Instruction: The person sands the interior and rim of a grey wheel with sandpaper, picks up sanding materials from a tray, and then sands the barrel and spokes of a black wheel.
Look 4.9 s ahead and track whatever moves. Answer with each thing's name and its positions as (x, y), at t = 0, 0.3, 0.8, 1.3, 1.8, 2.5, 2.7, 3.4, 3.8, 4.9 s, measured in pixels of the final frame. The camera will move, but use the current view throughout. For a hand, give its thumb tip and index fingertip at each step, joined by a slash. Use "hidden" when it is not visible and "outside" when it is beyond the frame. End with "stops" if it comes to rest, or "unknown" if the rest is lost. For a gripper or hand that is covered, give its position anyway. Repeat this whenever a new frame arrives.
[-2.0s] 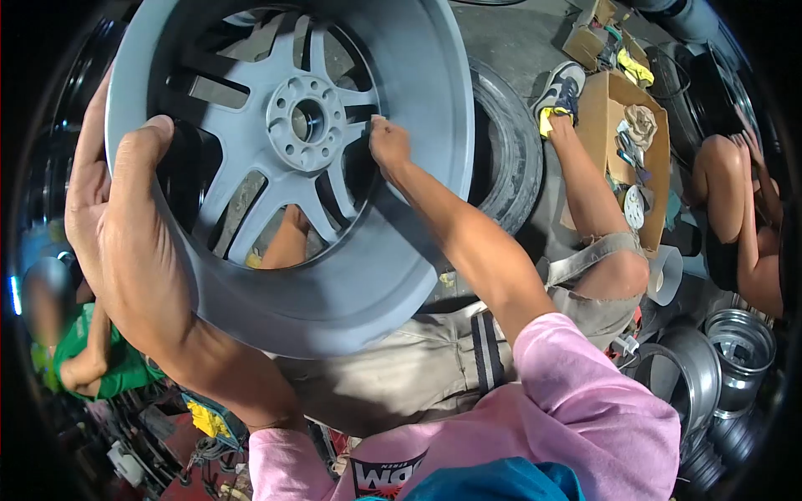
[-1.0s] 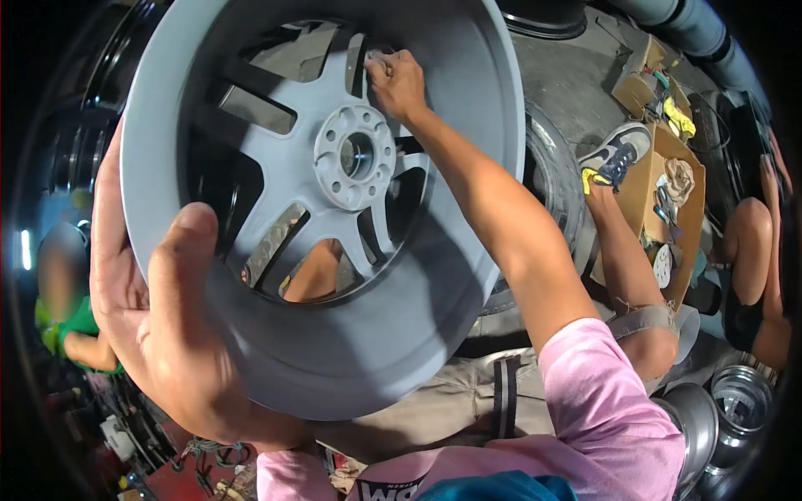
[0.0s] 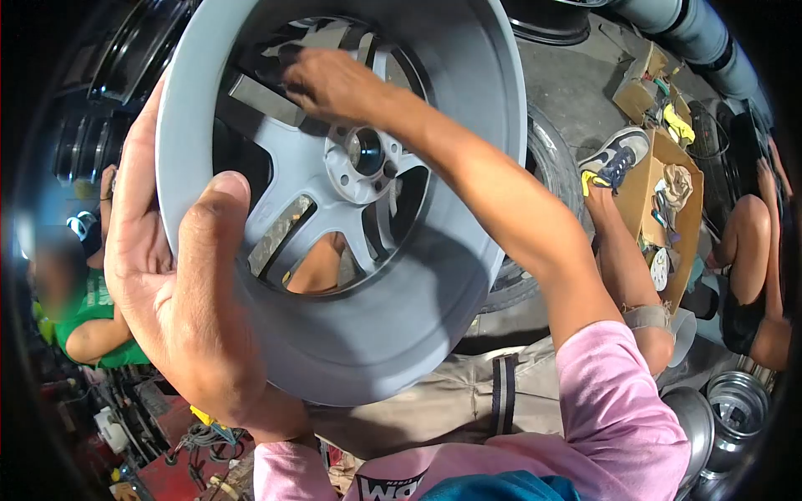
grey alloy wheel with glossy black face: (348, 175) (338, 182) (333, 209) (339, 225) (344, 227) (337, 225) (342, 222) (347, 188) (350, 189) (325, 185)
tan piece of sandpaper: (288, 56) (346, 58) (439, 145) (419, 171) (373, 281) (399, 242) (391, 221) (355, 123) (326, 41) (378, 46)
left hand: (231, 167)/(188, 87) (208, 163)/(172, 100) (209, 192)/(193, 105) (225, 221)/(198, 127) (224, 226)/(194, 128) (221, 228)/(190, 121) (218, 220)/(185, 113) (232, 193)/(192, 82) (234, 178)/(191, 82) (210, 191)/(181, 90)
right hand: (289, 99)/(294, 87) (365, 87)/(350, 72) (446, 168)/(444, 158) (439, 188)/(414, 173) (389, 292)/(370, 285) (410, 251)/(405, 244) (331, 310)/(311, 306) (268, 270)/(255, 272) (296, 3)/(278, 12) (391, 32)/(375, 28)

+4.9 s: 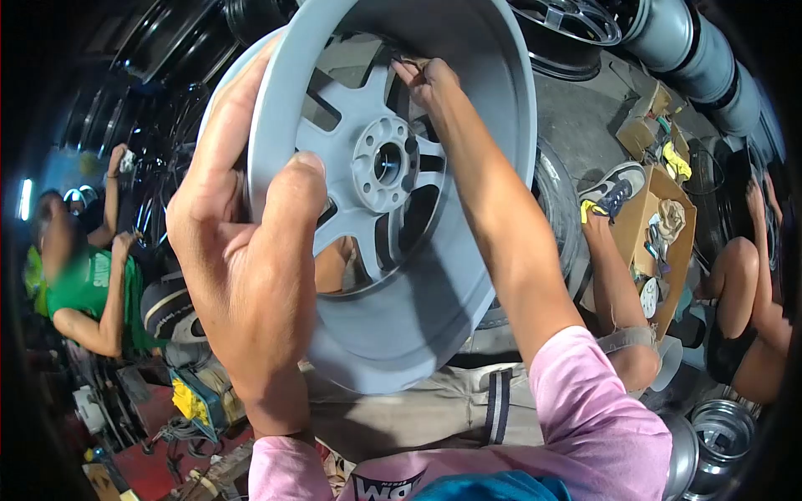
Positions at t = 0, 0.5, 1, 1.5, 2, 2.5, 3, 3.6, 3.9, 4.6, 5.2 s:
grey alloy wheel with glossy black face: (382, 182) (382, 200) (384, 225) (383, 229) (411, 241) (427, 241) (398, 219) (453, 215) (433, 189) (487, 177) (423, 163)
tan piece of sandpaper: (409, 65) (434, 80) (367, 340) (463, 227) (369, 345) (503, 208) (467, 364) (559, 322) (488, 383) (519, 365) (388, 339)
left hand: (316, 157)/(280, 64) (308, 169)/(281, 72) (315, 185)/(298, 72) (313, 202)/(300, 85) (410, 221)/(382, 53) (416, 198)/(386, 56) (594, 268)/(611, 177) (259, 280)/(250, 239) (318, 299)/(340, 305) (289, 148)/(290, 189) (297, 26)/(294, 56)
right hand: (423, 54)/(408, 48) (465, 105)/(432, 81) (376, 348)/(351, 329) (482, 247)/(466, 228) (362, 333)/(332, 319) (525, 230)/(506, 209) (474, 350)/(474, 342) (584, 329)/(560, 304) (479, 392)/(486, 360) (482, 380)/(472, 364) (416, 347)/(374, 325)

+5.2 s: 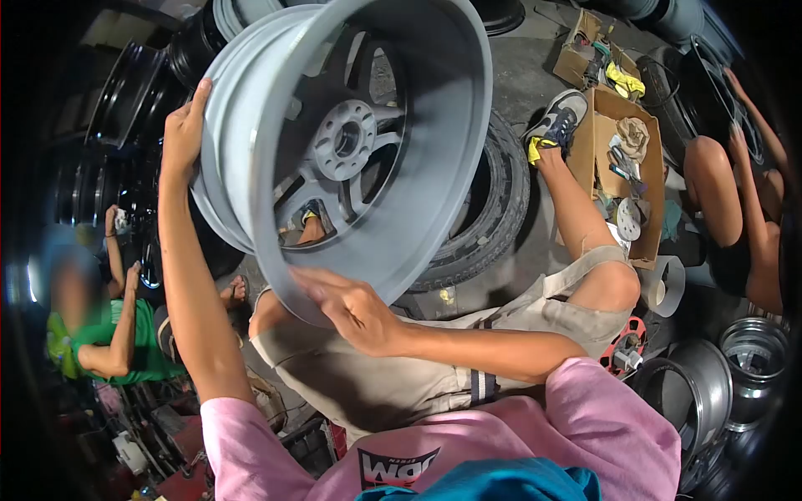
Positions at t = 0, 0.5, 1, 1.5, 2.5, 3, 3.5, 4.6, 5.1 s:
grey alloy wheel with glossy black face: (345, 148) (334, 164) (338, 162) (336, 157) (340, 161) (339, 170) (337, 168) (331, 159) (354, 151)
tan piece of sandpaper: (307, 283) (441, 80) (286, 255) (424, 254) (468, 92) (369, 289) (430, 155) (389, 173) (436, 206)
left hand: (206, 83)/(217, 101) (193, 108)/(217, 111) (205, 89)/(216, 117) (203, 88)/(220, 106) (207, 89)/(220, 109) (202, 91)/(214, 102) (203, 89)/(217, 101) (209, 89)/(226, 105) (209, 83)/(223, 89)
right hand: (325, 284)/(299, 276) (458, 99)/(435, 88) (292, 225)/(271, 243) (429, 221)/(417, 222) (492, 119)/(468, 105) (378, 302)/(370, 286) (440, 170)/(426, 156) (398, 189)/(385, 176) (471, 178)/(424, 168)

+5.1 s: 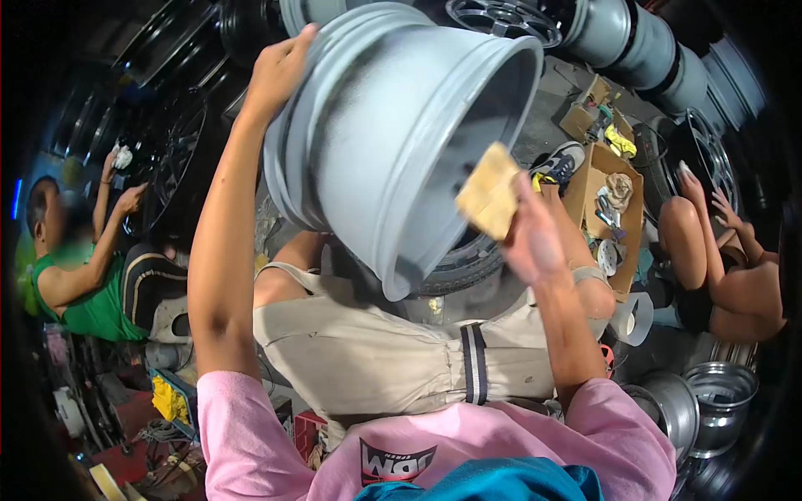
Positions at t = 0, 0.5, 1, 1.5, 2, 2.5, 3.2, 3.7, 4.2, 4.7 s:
grey alloy wheel with glossy black face: (399, 144) (398, 144) (406, 142) (413, 132) (395, 139) (385, 140) (383, 148) (384, 141) (382, 140) (402, 123)
tan piece of sandpaper: (491, 190) (420, 273) (416, 271) (380, 254) (343, 242) (421, 227) (355, 245) (486, 115) (404, 171) (545, 99)
left hand: (312, 32)/(307, 47) (262, 185)/(289, 197) (262, 174)/(299, 186) (297, 72)/(294, 91) (271, 68)/(274, 87) (265, 70)/(269, 95) (258, 74)/(269, 89) (257, 74)/(267, 92) (258, 76)/(268, 98) (284, 80)/(291, 99)
right hand: (527, 172)/(485, 161) (426, 284)/(420, 268) (413, 299)/(413, 265) (382, 271)/(368, 248) (344, 260)/(334, 238) (427, 243)/(413, 227) (355, 258)/(349, 252) (493, 117)/(471, 108) (404, 186)/(397, 172) (576, 91)/(547, 74)

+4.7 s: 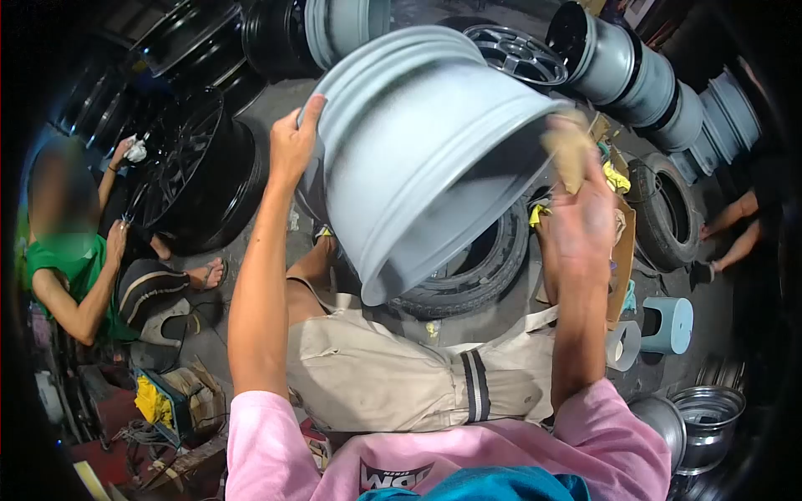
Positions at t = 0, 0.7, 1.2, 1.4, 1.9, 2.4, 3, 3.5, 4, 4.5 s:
grey alloy wheel with glossy black face: (426, 157) (428, 159) (439, 184) (466, 211) (537, 273) (531, 274) (535, 319) (558, 324) (571, 311) (553, 243)
tan piece of sandpaper: (568, 150) (514, 116) (506, 150) (505, 214) (591, 229) (595, 151) (564, 344) (607, 351) (643, 284) (628, 120)
left hand: (318, 98)/(318, 118) (342, 71)/(332, 83) (376, 93)/(358, 103) (403, 127)/(379, 137) (562, 213)/(529, 204) (567, 213)/(527, 213) (612, 262)/(573, 256) (618, 274)/(578, 269) (595, 281)/(579, 262) (578, 284)/(579, 249)
right hand: (596, 146)/(571, 126) (525, 117)/(513, 116) (469, 181)/(477, 154) (513, 243)/(512, 209) (575, 259)/(583, 234) (596, 142)/(591, 152) (579, 356)/(573, 334) (602, 357)/(610, 334) (638, 295)/(650, 276) (628, 127)/(615, 143)

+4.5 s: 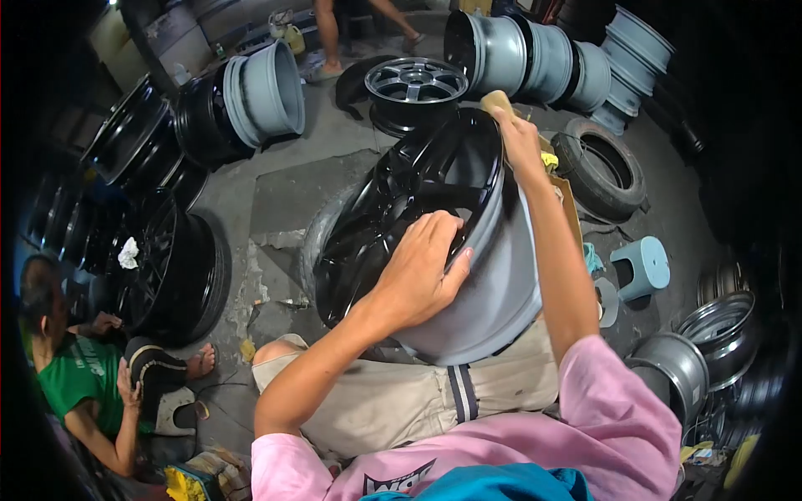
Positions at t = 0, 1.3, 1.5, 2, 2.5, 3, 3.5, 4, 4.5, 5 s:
grey alloy wheel with glossy black face: (432, 232) (449, 214) (457, 217) (459, 214) (456, 217) (442, 213) (431, 217) (426, 247) (410, 247) (414, 243)
tan piece of sandpaper: (496, 104) (518, 180) (507, 149) (515, 223) (513, 164) (530, 173) (540, 183) (527, 325) (521, 150) (511, 209)
left hand: (468, 255)/(459, 228) (463, 247)/(457, 217) (476, 248)/(465, 221) (473, 247)/(462, 224) (474, 248)/(463, 225) (481, 256)/(475, 225) (456, 236)/(445, 211) (459, 241)/(449, 215) (459, 238)/(453, 217) (461, 240)/(454, 220)
right hand: (496, 110)/(495, 129) (519, 200)/(518, 185) (501, 144)/(496, 158) (515, 250)/(517, 221) (516, 170)/(511, 158) (536, 184)/(535, 182) (542, 188)/(539, 187) (537, 325)/(536, 306) (521, 158)/(516, 158) (512, 231)/(512, 208)

